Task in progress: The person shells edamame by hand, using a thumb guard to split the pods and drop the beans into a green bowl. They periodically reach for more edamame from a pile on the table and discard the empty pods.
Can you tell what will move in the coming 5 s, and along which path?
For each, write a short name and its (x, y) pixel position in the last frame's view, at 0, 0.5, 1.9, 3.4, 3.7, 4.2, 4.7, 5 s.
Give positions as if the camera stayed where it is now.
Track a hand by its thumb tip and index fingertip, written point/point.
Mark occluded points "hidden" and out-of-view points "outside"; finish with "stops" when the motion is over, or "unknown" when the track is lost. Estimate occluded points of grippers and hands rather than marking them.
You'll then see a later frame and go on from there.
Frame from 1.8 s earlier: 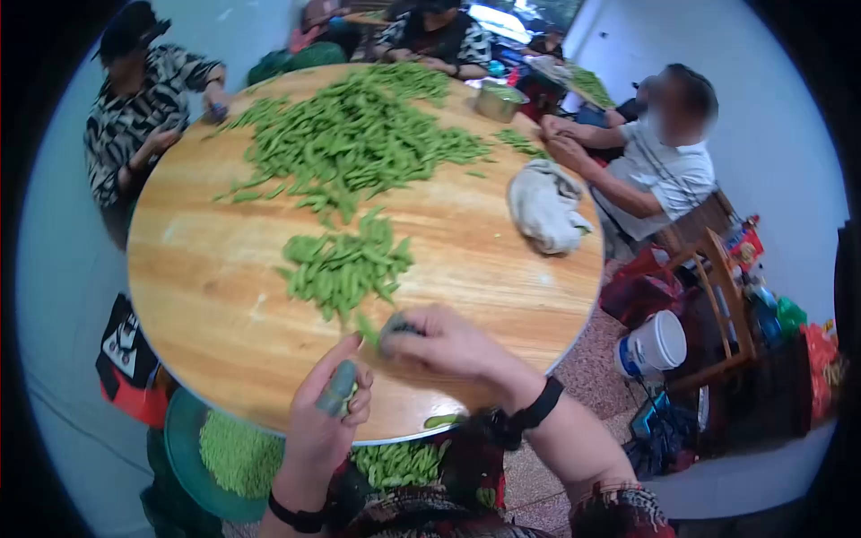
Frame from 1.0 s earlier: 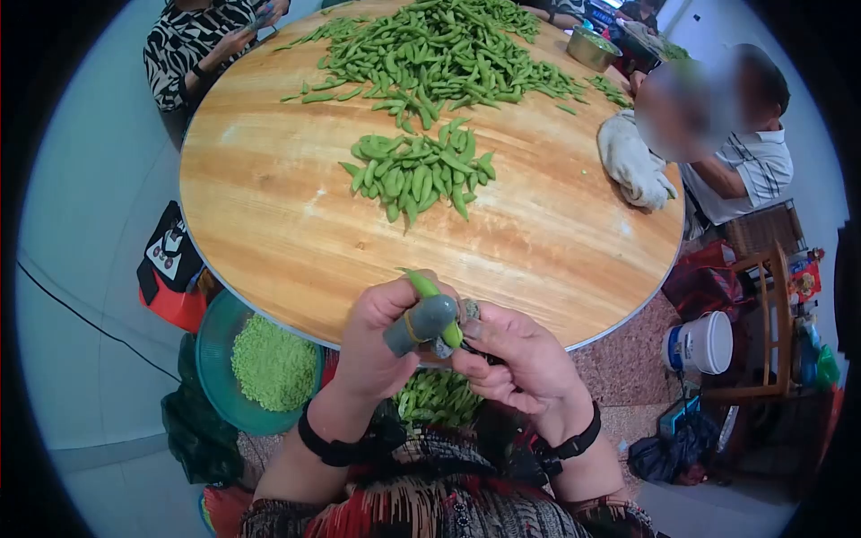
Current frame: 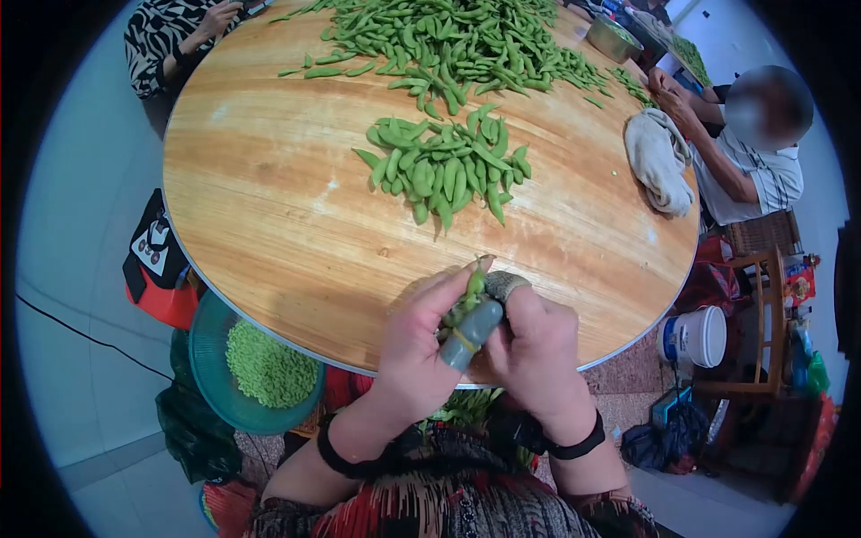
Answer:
small black-handled blade: (511, 305) (517, 278) (523, 264) (534, 210) (536, 239) (496, 334) (507, 335) (509, 287)
green edamame pod: (474, 289) (491, 313) hidden hidden hidden hidden hidden hidden
green edamame pod: hidden hidden hidden hidden (504, 219) (478, 319) (478, 315) hidden
handful of shelled beans: (447, 327) hidden hidden (464, 341) (431, 309) (433, 321) (436, 332) (435, 331)
left hand: (477, 313)/(484, 267) (486, 332)/(487, 263) (323, 376)/(328, 335) (440, 348)/(490, 327) (472, 326)/(493, 285) (462, 334)/(470, 294) (480, 347)/(479, 314) (446, 286)/(455, 272)
right hand: (483, 307)/(499, 307) (492, 275)/(481, 278) (507, 282)/(501, 287) (519, 208)/(529, 207) (526, 246)/(543, 241) (499, 329)/(495, 361) (493, 332)/(489, 355) (456, 312)/(472, 317)

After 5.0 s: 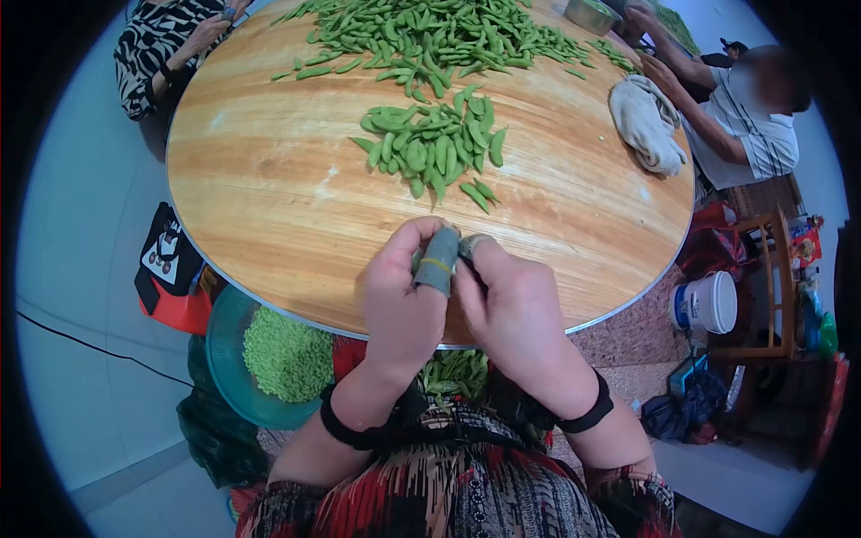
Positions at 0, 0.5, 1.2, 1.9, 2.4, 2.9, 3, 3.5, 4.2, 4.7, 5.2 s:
small black-handled blade: (504, 245) (501, 192) (566, 278) (535, 282) (511, 305) (522, 302) (521, 296) (498, 213) (515, 317) (525, 301) (507, 148)
green edamame pod: (486, 191) (488, 198) (524, 296) (508, 269) (494, 298) (485, 289) (472, 278) hidden hidden hidden hidden
green edamame pod: (475, 198) (475, 198) (475, 198) (475, 198) (475, 198) (475, 198) (475, 198) (474, 212) (489, 295) (480, 279) hidden
handful of shelled beans: (437, 289) (436, 287) (436, 285) (442, 288) (446, 290) (453, 299) (445, 291) (444, 290) (442, 289) (456, 296) (441, 289)
left hand: (444, 249)/(451, 235) (417, 241)/(424, 231) (466, 288)/(467, 233) (490, 266)/(496, 255) (485, 283)/(484, 272) (501, 310)/(502, 286) (490, 296)/(486, 271) (462, 305)/(481, 253) (474, 290)/(482, 275) (497, 291)/(492, 278) (470, 295)/(490, 274)
right hand: (454, 269)/(470, 274) (502, 203)/(515, 197) (525, 298)/(523, 292) (508, 282)/(527, 257) (517, 298)/(510, 328) (505, 301)/(492, 316) (501, 291)/(494, 303) (492, 221)/(512, 218) (520, 303)/(512, 331) (508, 294)/(506, 320) (504, 152)/(520, 155)

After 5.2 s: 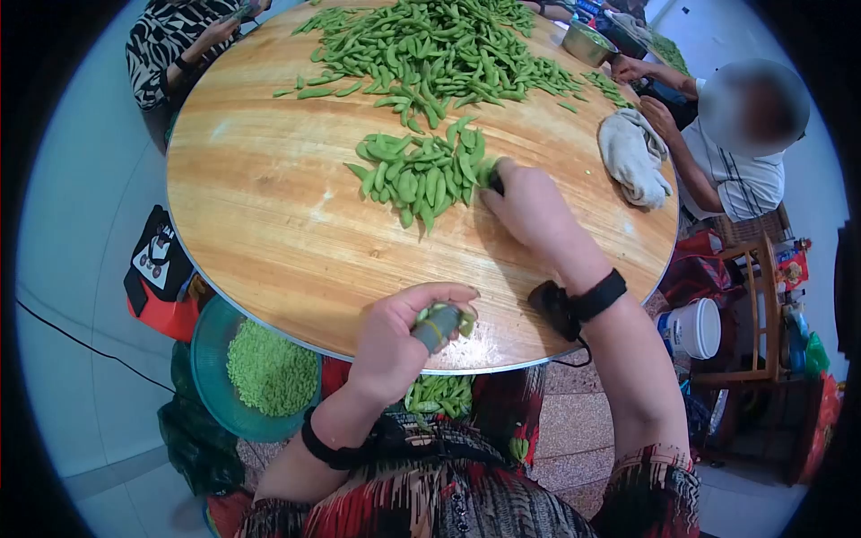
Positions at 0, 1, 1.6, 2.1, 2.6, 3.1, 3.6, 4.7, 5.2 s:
small black-handled blade: (495, 182) (485, 355) hidden hidden (514, 255) (466, 195) hidden (455, 324) (474, 311)
green edamame pod: (486, 172) (474, 348) (459, 276) (442, 252) (473, 241) hidden hidden hidden hidden
green edamame pod: hidden hidden hidden hidden hidden hidden (471, 283) (434, 311) (453, 283)
handful of shelled beans: (425, 316) hidden (419, 271) (412, 281) (405, 293) (397, 304) (434, 315) hidden (423, 298)
left hand: (452, 323)/(472, 304) (461, 314)/(473, 318) (454, 268)/(450, 247) (432, 254)/(438, 240) (411, 278)/(413, 238) (402, 280)/(414, 254) (469, 316)/(476, 262) (426, 289)/(436, 289) (456, 301)/(456, 269)
right hand: (492, 186)/(507, 188) (493, 342)/(482, 361) (477, 265)/(475, 281) (439, 295)/(454, 296) (482, 265)/(480, 273) (471, 203)/(485, 192) (483, 276)/(492, 296) (458, 312)/(450, 336) (475, 296)/(472, 320)

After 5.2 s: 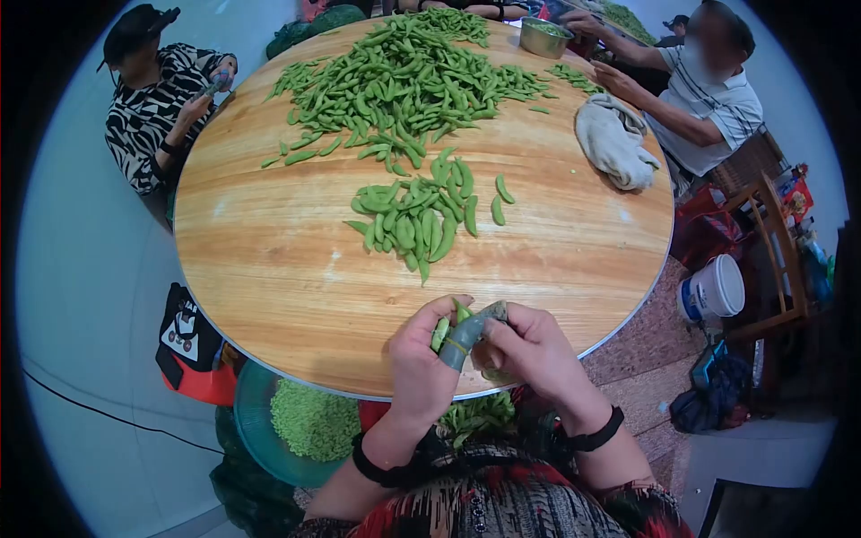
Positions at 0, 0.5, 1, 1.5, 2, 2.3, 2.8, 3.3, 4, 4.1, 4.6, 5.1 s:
small black-handled blade: (486, 337) (499, 322) (518, 303) (506, 228) (525, 352) (517, 357) (514, 294) (510, 244) (531, 372) (533, 372) (491, 343) (498, 318)
green edamame pod: (463, 315) (480, 311) (484, 312) hidden hidden hidden hidden hidden hidden hidden hidden hidden
green edamame pod: (498, 211) (498, 211) (498, 211) (486, 229) (488, 332) (497, 345) (462, 309) hidden hidden hidden hidden hidden
green edamame pod: (471, 215) (471, 215) (471, 215) (471, 215) (471, 215) (471, 215) (471, 215) (482, 240) (495, 344) (495, 345) (495, 321) (478, 297)
handful of shelled beans: (440, 334) hidden hidden hidden hidden hidden (438, 330) (460, 346) (445, 354) (442, 356) hidden hidden
left hand: (470, 330)/(463, 301) (469, 329)/(484, 295) (467, 320)/(479, 292) (451, 318)/(459, 291) (471, 333)/(480, 318) (478, 335)/(489, 327) (470, 330)/(463, 300) (490, 343)/(493, 310) (480, 342)/(485, 320) (478, 338)/(487, 325) (484, 318)/(486, 300) (475, 310)/(470, 275)
right hand: (485, 323)/(487, 345) (488, 324)/(495, 312) (499, 307)/(504, 313) (505, 238)/(515, 235) (520, 338)/(524, 366) (516, 341)/(518, 364) (493, 319)/(500, 345) (498, 256)/(515, 249) (530, 350)/(527, 378) (529, 350)/(524, 376) (509, 328)/(500, 344) (494, 290)/(495, 304)

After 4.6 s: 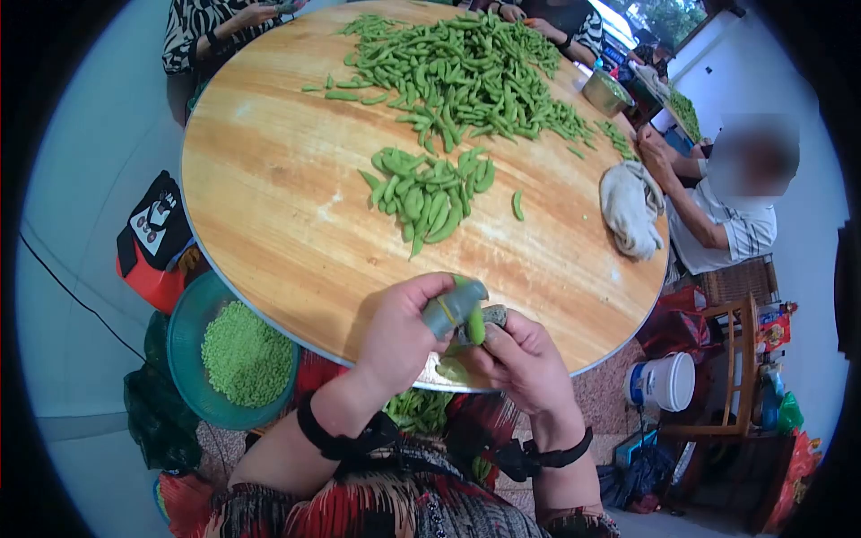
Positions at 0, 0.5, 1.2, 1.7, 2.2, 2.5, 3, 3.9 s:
small black-handled blade: (464, 336) (480, 314) (501, 283) (488, 237) (478, 203) (509, 232) (497, 375) (469, 349)
green edamame pod: (474, 317) (462, 290) (466, 326) (475, 306) hidden hidden hidden hidden
green edamame pod: hidden hidden hidden hidden hidden (484, 219) (467, 339) (459, 334)
handful of shelled beans: hidden hidden hidden (420, 316) (228, 350) hidden hidden hidden
left hand: (466, 310)/(474, 293) (458, 300)/(465, 266) (460, 322)/(492, 275) (441, 337)/(446, 310) (235, 350)/(233, 338) (242, 328)/(236, 296) (460, 328)/(467, 321) (449, 338)/(464, 324)
right hand: (488, 328)/(473, 340) (484, 287)/(479, 302) (482, 288)/(480, 292) (508, 278)/(508, 280) (459, 211)/(479, 209) (490, 238)/(499, 242) (501, 357)/(494, 384) (485, 335)/(474, 353)

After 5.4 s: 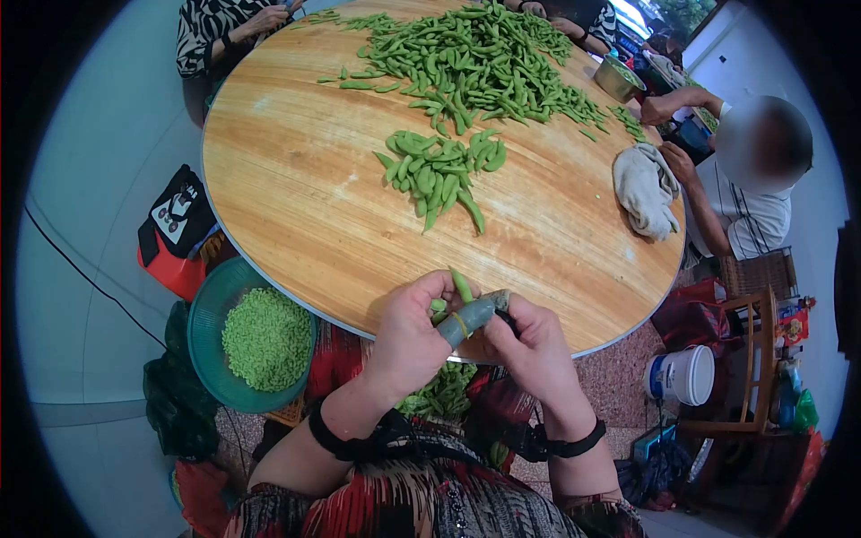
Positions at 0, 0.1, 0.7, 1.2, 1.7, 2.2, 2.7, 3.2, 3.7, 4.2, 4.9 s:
small black-handled blade: (504, 320) (502, 308) (503, 293) (500, 289) (494, 295) (493, 242) (500, 331) (502, 345) (503, 298) (503, 254) (520, 294)
green edamame pod: (461, 286) (467, 285) (479, 282) (468, 297) (459, 333) hidden hidden hidden hidden hidden hidden
long green edamame pod: (472, 211) (472, 211) (472, 211) (472, 211) (472, 211) (454, 241) (475, 296) (488, 318) (464, 238) (471, 242) (468, 271)
left hand: (475, 311)/(478, 297) (474, 311)/(479, 291) (475, 308)/(492, 271) (461, 303)/(460, 234) (450, 310)/(457, 292) (455, 295)/(465, 252) (463, 291)/(472, 282) (489, 313)/(490, 312) (478, 265)/(482, 245) (462, 255)/(461, 211) (474, 298)/(485, 270)
right hand: (485, 312)/(480, 329) (490, 306)/(486, 325) (487, 290)/(501, 296) (476, 286)/(472, 284) (479, 303)/(472, 304) (478, 252)/(487, 242) (506, 308)/(484, 331) (508, 321)/(492, 335) (491, 259)/(487, 272) (486, 246)/(491, 239) (495, 285)/(489, 293)

